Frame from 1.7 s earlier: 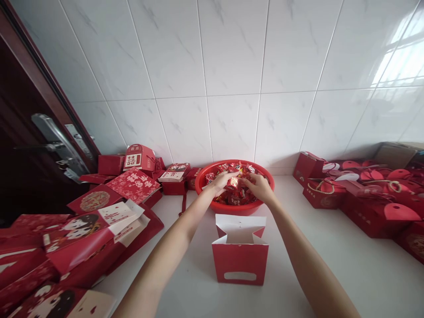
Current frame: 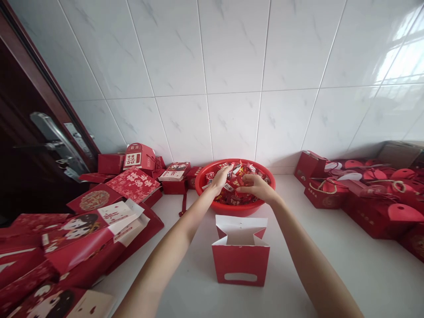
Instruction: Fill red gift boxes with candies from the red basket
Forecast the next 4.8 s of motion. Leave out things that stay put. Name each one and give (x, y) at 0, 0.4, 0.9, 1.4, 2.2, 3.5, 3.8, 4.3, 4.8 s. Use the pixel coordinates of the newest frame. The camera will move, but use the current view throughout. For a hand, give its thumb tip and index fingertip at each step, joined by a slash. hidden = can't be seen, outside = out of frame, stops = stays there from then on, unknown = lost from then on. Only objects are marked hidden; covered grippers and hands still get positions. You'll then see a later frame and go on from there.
left hand: (234, 165)/(237, 165) (235, 168)/(240, 168) (234, 185)/(241, 165) (238, 175)/(235, 164) (233, 166)/(237, 168) (230, 167)/(228, 173) (230, 168)/(229, 173) (230, 179)/(230, 176) (233, 183)/(232, 178)
right hand: (236, 189)/(245, 187) (235, 191)/(244, 187) (236, 187)/(246, 185) (243, 176)/(245, 173) (246, 173)/(247, 173) (250, 171)/(255, 172) stops

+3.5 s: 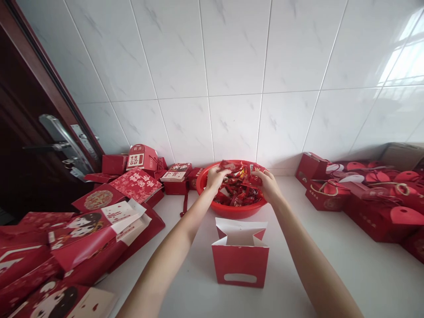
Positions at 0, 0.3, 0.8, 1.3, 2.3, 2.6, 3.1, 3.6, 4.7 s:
left hand: (231, 169)/(229, 174) (230, 169)/(229, 174) (231, 180)/(231, 177) (234, 184)/(233, 179) (229, 190)/(228, 185) (225, 186)/(228, 182) (227, 187)/(228, 187) (232, 179)/(235, 179) (229, 179)/(235, 172)

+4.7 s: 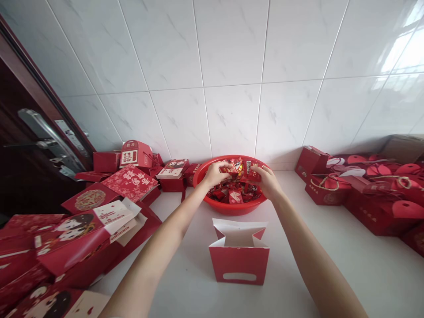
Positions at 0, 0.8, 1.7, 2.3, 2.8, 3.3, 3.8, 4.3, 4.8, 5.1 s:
red gift box with window: (239, 257) (239, 257) (239, 257) (239, 257) (239, 257) (239, 257) (239, 257) (241, 258) (242, 223) (239, 224)
bunch of red wrapped candies: (254, 171) (252, 169) (257, 171) (261, 169) (258, 172) (265, 172) (259, 174) (269, 178) stops
left hand: (227, 175)/(233, 168) (238, 168)/(238, 160) (236, 179)/(233, 175) (235, 172)/(235, 165) (233, 174)/(234, 169) (230, 167)/(236, 171) (233, 171)/(233, 161) (232, 237)/(245, 245) (230, 209)/(243, 216) (234, 207)/(245, 196)
right hand: (249, 167)/(253, 168) (245, 167)/(248, 168) (253, 161)/(254, 164) (261, 160)/(255, 158) (262, 162)/(253, 161) (267, 160)/(257, 161) (261, 164)/(257, 163) (263, 173)/(258, 164) (262, 172)/(258, 171) (261, 174)/(255, 171)

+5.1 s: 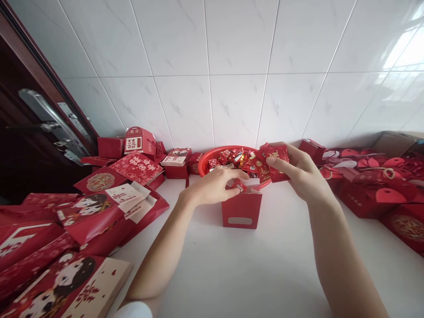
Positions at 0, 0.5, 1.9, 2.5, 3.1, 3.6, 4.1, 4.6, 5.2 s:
red gift box with window: (241, 206) (241, 205) (243, 207) (244, 207) (243, 207) (244, 206) (243, 205) (257, 214) (259, 225)
bunch of red wrapped candies: (274, 161) (258, 163) (245, 177) (247, 178) (246, 176) (250, 173) (246, 173) (250, 168) (249, 171)
left hand: (239, 188)/(249, 180) (240, 185)/(244, 181) (235, 192)/(239, 184) (232, 191)/(239, 181) (232, 192)/(239, 187) (233, 192)/(239, 180) (232, 190)/(239, 179) (236, 189)/(242, 191) (245, 196)/(243, 198)
right hand: (268, 157)/(261, 155) (253, 160)/(250, 159) (240, 176)/(237, 175) (244, 179)/(242, 184) (242, 180)/(243, 182) (244, 179)/(243, 180) (244, 175)/(243, 176) (249, 169)/(243, 167) (247, 174)/(245, 169)

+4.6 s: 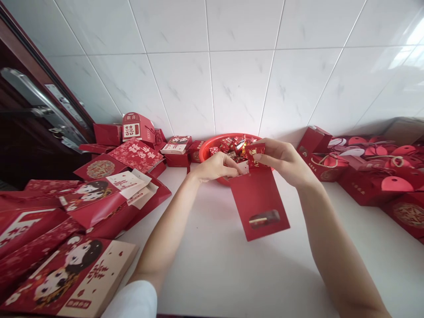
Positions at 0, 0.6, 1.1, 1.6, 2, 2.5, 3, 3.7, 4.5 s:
red gift box with window: (258, 201) (259, 212) (250, 197) (249, 196) (250, 196) (251, 194) (250, 190) (251, 198) (375, 207)
bunch of red wrapped candies: (254, 154) (252, 158) (251, 172) hidden hidden hidden hidden hidden hidden
left hand: (237, 176)/(243, 179) (247, 183)/(244, 186) (243, 186)/(249, 180) (243, 185)/(252, 178) (242, 183)/(254, 176) (244, 180)/(249, 173) (239, 174)/(247, 162) (245, 181)/(246, 177) (252, 205)/(251, 202)
right hand: (253, 155)/(246, 153) (250, 161)/(248, 155) (250, 174)/(243, 172) (255, 181)/(245, 193) (248, 182)/(241, 190) (253, 180)/(246, 160) unknown

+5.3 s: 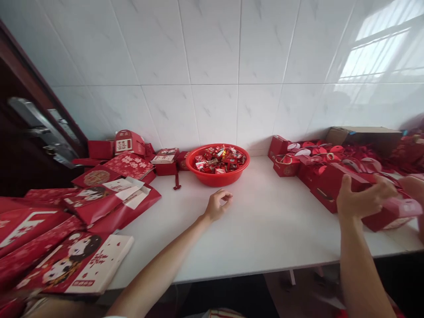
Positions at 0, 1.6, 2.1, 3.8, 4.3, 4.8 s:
red and cream gift box with cartoon couple: (99, 197) (115, 195) (179, 176) (208, 196) stops
left hand: (232, 199)/(232, 199) (152, 153)/(149, 152) (179, 159)/(181, 161) (212, 181)/(212, 177) (213, 181)/(211, 177) (215, 180)/(215, 177)
right hand: (343, 176)/(365, 173) (196, 290)/(197, 293) (204, 212)/(210, 197) (211, 205)/(216, 194) (214, 203)/(217, 190) (222, 168)/(223, 168)

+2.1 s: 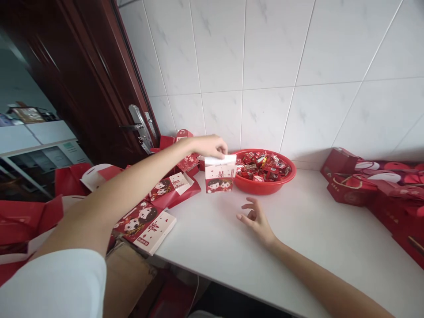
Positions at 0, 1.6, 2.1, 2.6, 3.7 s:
red and cream gift box with cartoon couple: (220, 174) (243, 200) stops
left hand: (223, 158)/(224, 160) (248, 186)/(249, 181) (249, 186)/(248, 181) (251, 185)/(252, 182) (261, 165)/(264, 154)
right hand: (237, 215)/(245, 201) (245, 210)/(251, 200) (249, 209)/(253, 196) (262, 174)/(263, 174) (268, 155)/(269, 155)

